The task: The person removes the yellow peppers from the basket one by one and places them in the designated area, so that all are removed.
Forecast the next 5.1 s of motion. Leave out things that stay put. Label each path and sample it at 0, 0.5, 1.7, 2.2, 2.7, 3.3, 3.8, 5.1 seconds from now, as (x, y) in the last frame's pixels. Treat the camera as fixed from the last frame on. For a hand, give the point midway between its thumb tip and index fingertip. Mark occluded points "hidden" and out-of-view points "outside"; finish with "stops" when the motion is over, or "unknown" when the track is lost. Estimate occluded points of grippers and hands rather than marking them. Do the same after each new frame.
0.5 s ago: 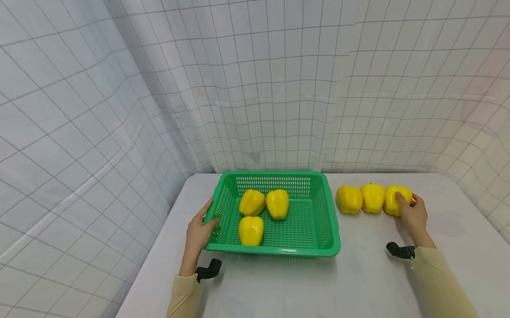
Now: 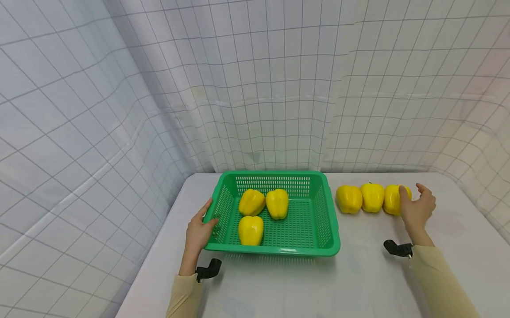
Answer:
right hand: (402, 185) (376, 173) (279, 181) (269, 192) (267, 194) (264, 198) (265, 200) (268, 187)

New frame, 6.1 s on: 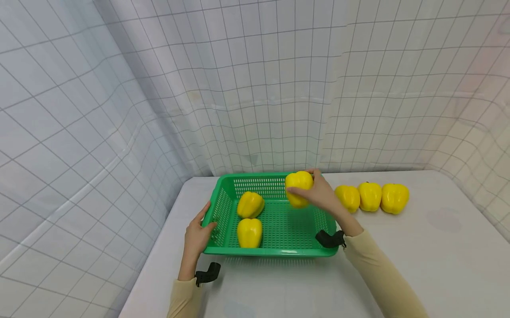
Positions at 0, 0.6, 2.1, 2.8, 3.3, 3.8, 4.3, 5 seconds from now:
yellow bell pepper: (299, 189) (336, 192) (355, 226) stops
right hand: (290, 180) (330, 182) (349, 217) (346, 218) (347, 213) (335, 193) (295, 190) (254, 211)

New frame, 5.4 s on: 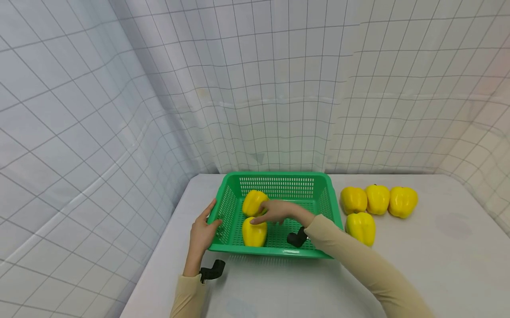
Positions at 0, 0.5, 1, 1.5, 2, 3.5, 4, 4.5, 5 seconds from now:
yellow bell pepper: (254, 232) (254, 231) (254, 231) (254, 231) (255, 230) (263, 218) (272, 210) (289, 204) (315, 200)
right hand: (247, 218) (244, 224) (242, 225) (243, 226) (243, 223) (252, 212) (262, 203) (282, 194) (311, 190)

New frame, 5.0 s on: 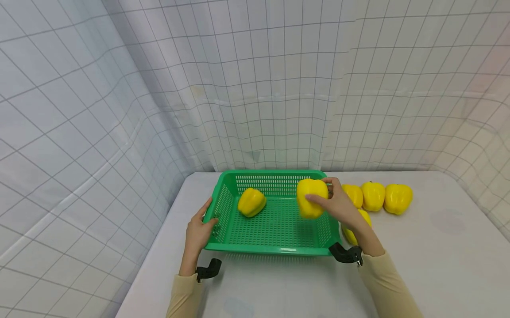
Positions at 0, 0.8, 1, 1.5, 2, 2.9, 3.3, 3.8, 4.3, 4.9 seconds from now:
yellow bell pepper: (312, 198) (355, 200) (363, 203) (379, 210) (386, 219) (384, 226) stops
right hand: (307, 188) (352, 190) (360, 193) (376, 201) (383, 210) (382, 218) (383, 219) (383, 220) (386, 218) (389, 216)

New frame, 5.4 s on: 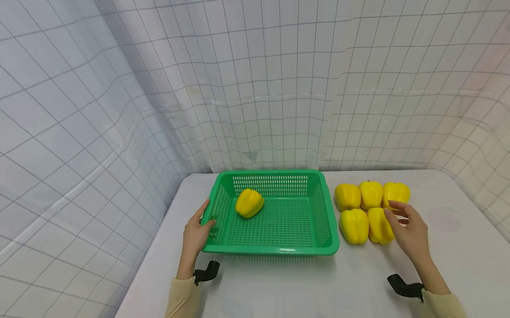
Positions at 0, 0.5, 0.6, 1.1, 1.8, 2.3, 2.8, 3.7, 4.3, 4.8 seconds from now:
right hand: (378, 206) (347, 195) (338, 194) (296, 187) (259, 193) (250, 193) (244, 193) (243, 196) (245, 198) (249, 198)

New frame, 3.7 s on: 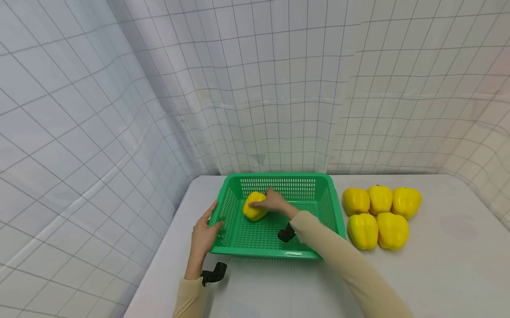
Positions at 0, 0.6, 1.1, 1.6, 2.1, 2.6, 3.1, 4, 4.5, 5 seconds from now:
yellow bell pepper: (256, 206) (259, 209) (263, 208) (264, 207) (271, 203) (286, 198) (311, 197) (359, 202) (399, 206) (424, 218)
right hand: (250, 198) (252, 200) (256, 200) (256, 198) (263, 193) (279, 189) (304, 186) (356, 190) (397, 194) (424, 204)

